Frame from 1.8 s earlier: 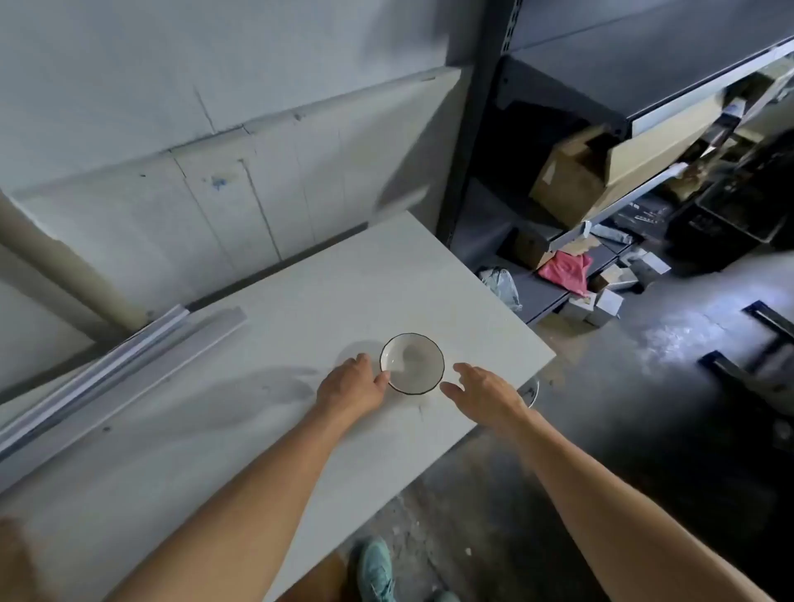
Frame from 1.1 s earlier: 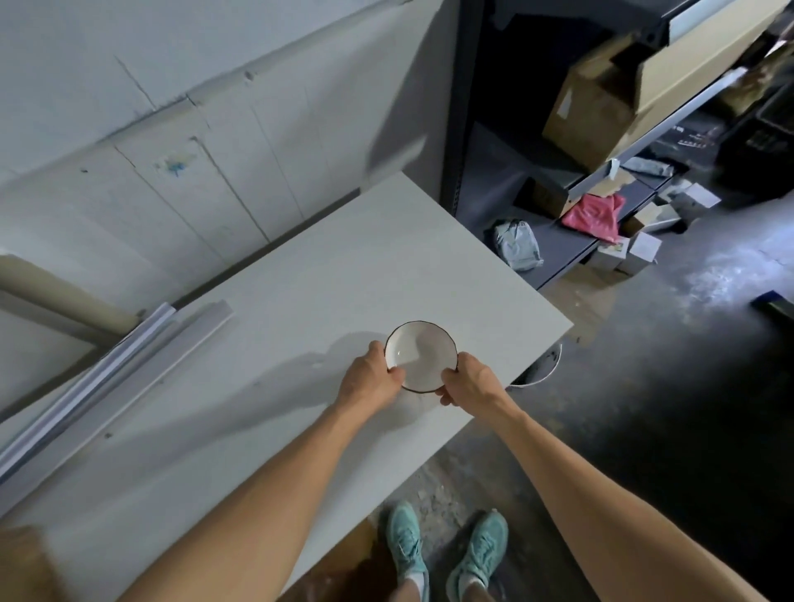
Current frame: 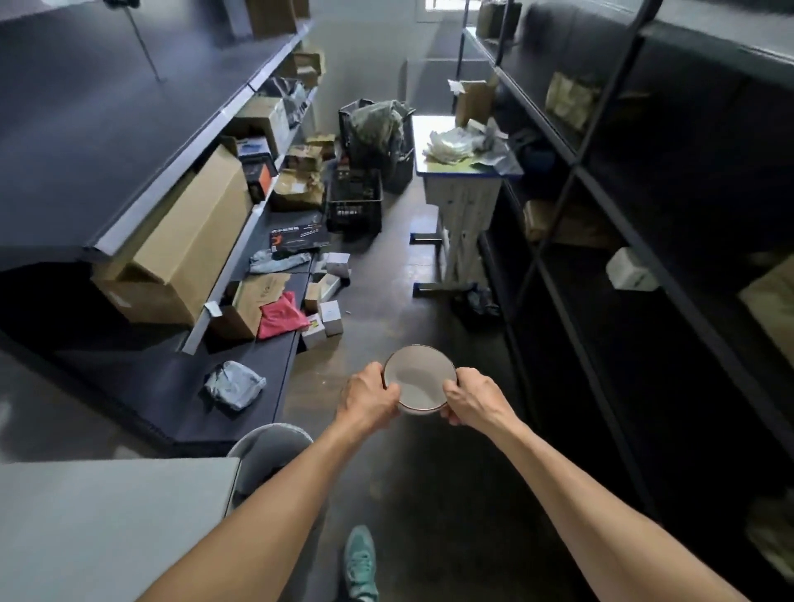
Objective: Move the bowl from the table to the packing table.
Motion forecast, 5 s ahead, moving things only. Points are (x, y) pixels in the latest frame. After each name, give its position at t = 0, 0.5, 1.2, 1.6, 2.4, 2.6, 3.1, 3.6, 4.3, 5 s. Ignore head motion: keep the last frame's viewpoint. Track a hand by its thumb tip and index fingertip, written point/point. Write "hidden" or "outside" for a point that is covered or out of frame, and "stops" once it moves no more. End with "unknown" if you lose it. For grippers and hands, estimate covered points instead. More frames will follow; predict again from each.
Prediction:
white bowl with brown rim: (419, 379) (372, 302) (381, 235) (387, 206) (372, 151) (373, 142) (384, 118) (386, 106) (405, 98) (431, 108)
left hand: (392, 385)/(387, 387) (349, 306)/(346, 310) (363, 240)/(363, 245) (373, 211)/(371, 215) (360, 156)/(359, 158) (363, 147)/(361, 150) (374, 122)/(372, 125) (377, 112)/(376, 114) (397, 102)/(395, 105) (424, 111)/(422, 111)
right hand: (454, 388)/(447, 396) (400, 311)/(395, 321) (402, 244)/(398, 252) (406, 214)/(403, 221) (387, 158)/(384, 165) (388, 148)/(385, 154) (397, 125)/(394, 132) (397, 112)/(395, 118) (414, 105)/(411, 112) (435, 115)/(433, 121)

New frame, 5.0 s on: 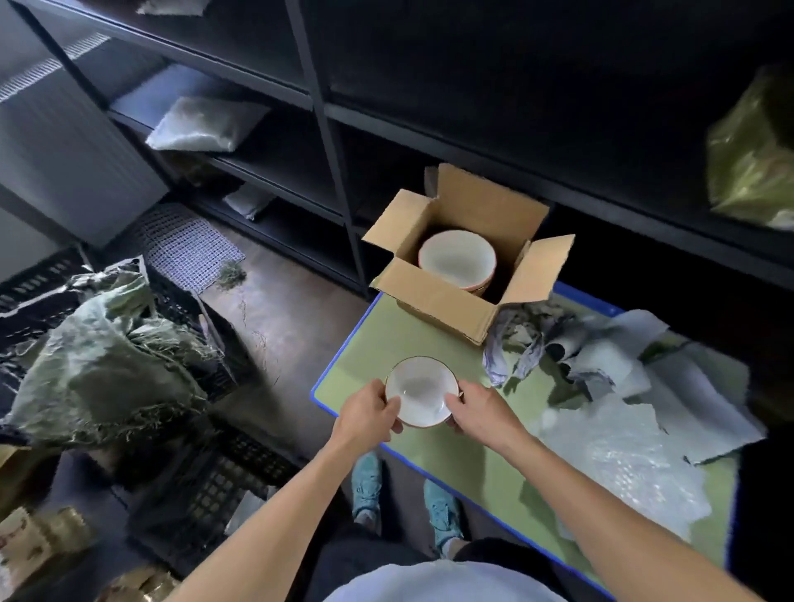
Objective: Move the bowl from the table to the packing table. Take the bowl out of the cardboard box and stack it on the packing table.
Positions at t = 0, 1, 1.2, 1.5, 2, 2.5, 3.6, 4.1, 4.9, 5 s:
white bowl with brown rim: (422, 391) (404, 388) (404, 389) (404, 389) (404, 389) (404, 389) (404, 389) (404, 389) hidden hidden
white bowl with red rim: (457, 261) (457, 261) (457, 261) (457, 261) (457, 261) (452, 257) (465, 245) (446, 275) (408, 381) (408, 382)
left hand: (394, 402)/(390, 406) (382, 365)/(374, 362) (389, 349)/(388, 337) (402, 330)/(406, 325) (432, 270)/(422, 231) (437, 291)/(408, 267) (438, 264)/(428, 222) (406, 262)/(404, 259) (376, 361)/(373, 355) (377, 364)/(373, 356)
right hand: (452, 396)/(451, 407) (437, 396)/(446, 393) (443, 389)/(453, 372) (442, 374)/(448, 351) (481, 286)/(475, 282) (487, 263)/(495, 265) (513, 256)/(506, 252) (502, 288)/(489, 286) (442, 390)/(452, 388) (443, 392)/(452, 389)

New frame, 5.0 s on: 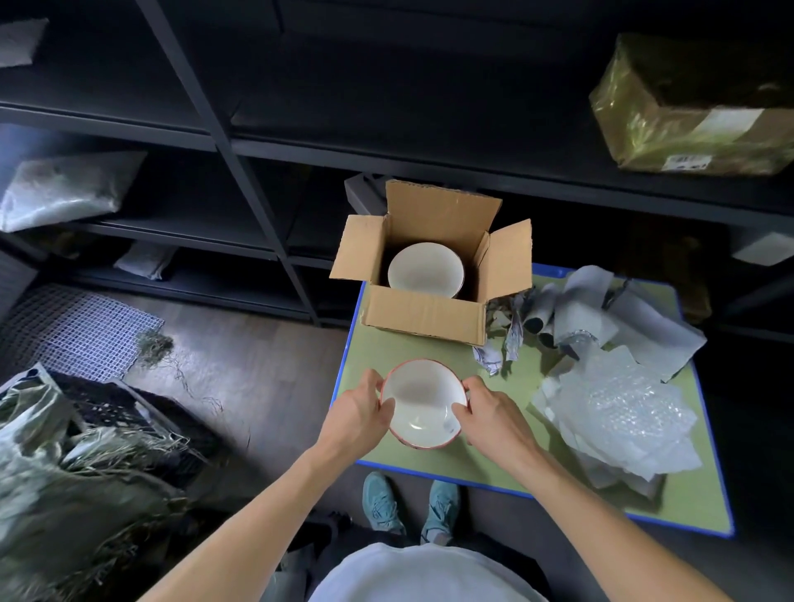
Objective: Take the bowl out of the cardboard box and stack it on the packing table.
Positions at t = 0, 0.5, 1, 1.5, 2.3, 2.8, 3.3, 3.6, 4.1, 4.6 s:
white bowl with dark rim: (426, 272) (426, 272) (426, 272) (426, 272) (423, 272) (434, 263) (430, 259) (440, 274) (428, 383) (425, 400)
left hand: (387, 396)/(380, 390) (388, 400)/(380, 391) (400, 369)/(395, 356) (412, 306)/(403, 290) (418, 284)/(374, 235) (407, 265)/(378, 248) (391, 246)/(390, 244) (394, 265)/(398, 259) (383, 375)/(381, 369) (386, 388)/(382, 381)
right hand: (461, 401)/(465, 395) (459, 404)/(463, 394) (454, 388)/(450, 364) (466, 320)/(461, 309) (459, 287)/(468, 264) (477, 263)/(477, 254) (478, 266)/(463, 258) (492, 280)/(478, 266) (475, 384)/(469, 369) (463, 403)/(467, 390)

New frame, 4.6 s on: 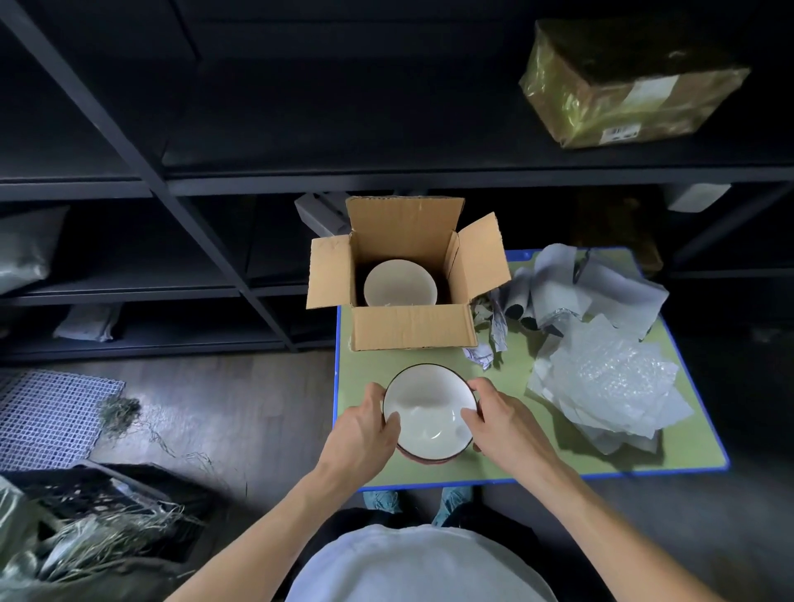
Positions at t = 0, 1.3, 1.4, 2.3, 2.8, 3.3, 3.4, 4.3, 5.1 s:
white bowl with dark rim: (399, 285) (399, 285) (399, 285) (397, 285) (401, 261) (428, 309) (433, 339) (432, 412) (432, 420)
left hand: (389, 410)/(382, 403) (392, 290)/(354, 267) (392, 286)/(350, 255) (394, 287)/(345, 246) (378, 272)/(354, 260) (381, 309)/(382, 302) (384, 340)/(388, 326) (395, 395)/(386, 377) (382, 282)/(357, 268)
right hand: (468, 406)/(469, 393) (435, 280)/(437, 282) (433, 282)/(434, 282) (422, 286)/(429, 254) (449, 260)/(445, 247) (489, 303)/(483, 294) (491, 333)/(480, 311) (474, 407)/(474, 383) (432, 281)/(429, 268)

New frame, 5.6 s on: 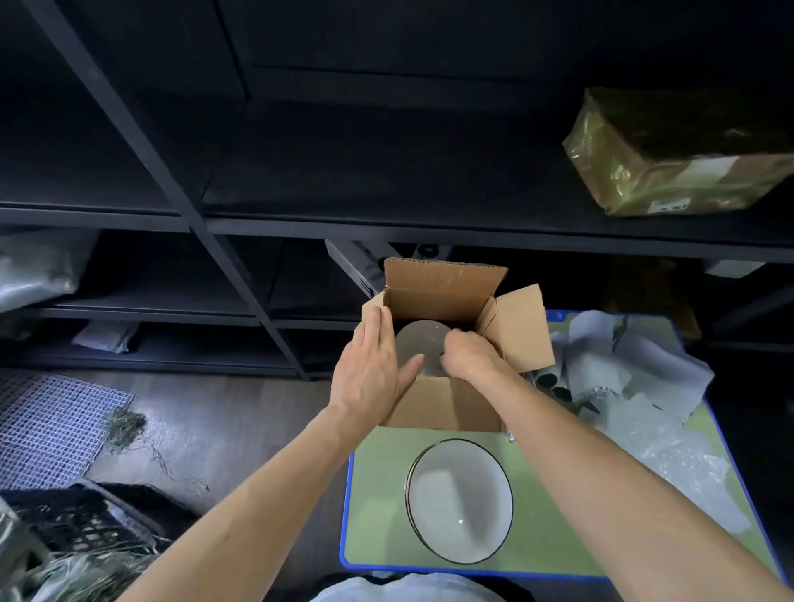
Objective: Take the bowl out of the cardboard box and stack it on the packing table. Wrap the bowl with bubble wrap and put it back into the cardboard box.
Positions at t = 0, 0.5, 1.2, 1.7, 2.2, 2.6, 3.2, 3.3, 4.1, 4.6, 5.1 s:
white bowl with dark rim: (423, 348) (423, 344) (455, 336) (490, 496) (470, 507) (468, 504) (484, 503) stops
bubble wrap sheet: (676, 460) (676, 460) (676, 460) (676, 460) (676, 460) (676, 460) (676, 460) (676, 460) (664, 463) (654, 450) (610, 428)
left hand: (420, 351)/(379, 305) (418, 352)/(381, 306) (416, 329)/(411, 307) (426, 471)/(429, 456) (422, 472)/(420, 443) (425, 460)/(422, 437) (496, 445)/(494, 436) (526, 446)/(522, 441) (599, 440)/(582, 438) (593, 420)/(609, 413) (552, 382)/(555, 385)
right hand: (447, 355)/(457, 345) (447, 346)/(457, 327) (505, 329)/(489, 306) (536, 467)/(523, 442) (513, 490)/(508, 450) (509, 486)/(509, 450) (532, 466)/(526, 437) (552, 471)/(547, 442) (697, 499)/(688, 488) (688, 446)/(710, 410) (643, 401)/(665, 416)

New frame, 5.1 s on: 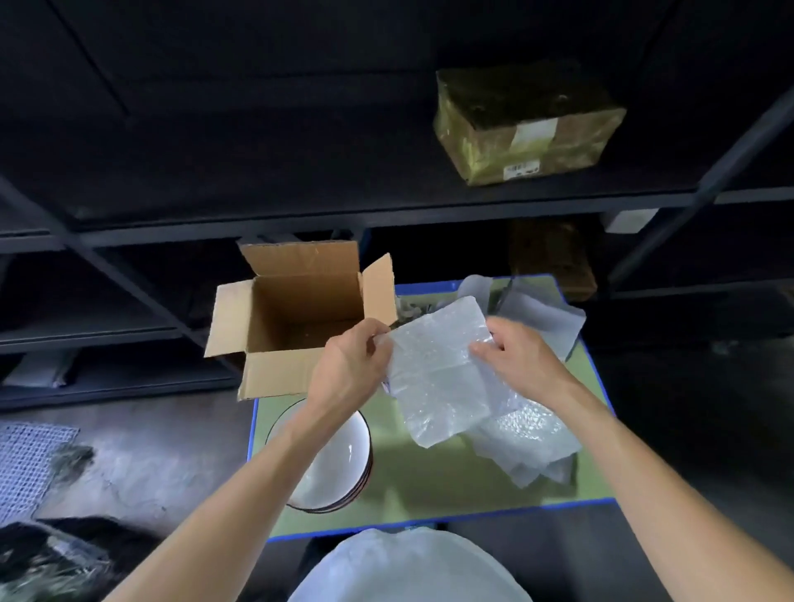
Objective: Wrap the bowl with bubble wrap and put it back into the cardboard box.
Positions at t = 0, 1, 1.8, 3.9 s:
white bowl with dark rim: (323, 457) (304, 436) (293, 367) (311, 326)
bubble wrap sheet: (440, 370) (386, 351) (323, 420) hidden
left hand: (386, 336)/(392, 339) (278, 391)/(287, 377) (255, 336)/(258, 334) (303, 317)/(293, 319)
right hand: (473, 343)/(492, 353) (438, 337)/(439, 343) (357, 352)/(336, 350) (338, 330)/(364, 308)

